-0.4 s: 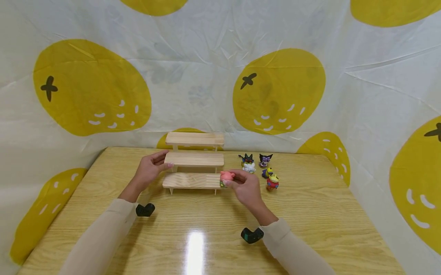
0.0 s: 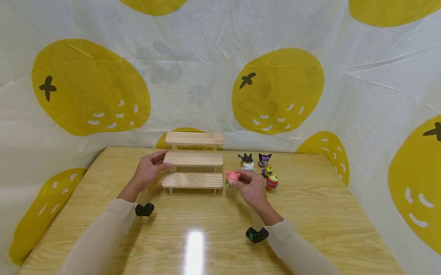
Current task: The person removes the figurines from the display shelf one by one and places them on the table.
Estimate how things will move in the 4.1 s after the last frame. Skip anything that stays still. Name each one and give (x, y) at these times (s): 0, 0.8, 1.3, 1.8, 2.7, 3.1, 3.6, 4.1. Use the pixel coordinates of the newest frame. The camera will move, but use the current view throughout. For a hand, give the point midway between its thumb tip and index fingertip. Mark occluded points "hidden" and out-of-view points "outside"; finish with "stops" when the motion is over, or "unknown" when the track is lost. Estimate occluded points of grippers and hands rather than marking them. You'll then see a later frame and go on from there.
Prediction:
pink figurine: (232, 178) (241, 180) (245, 181) (247, 182) stops
right hand: (236, 177) (245, 179) (249, 181) (251, 181) stops

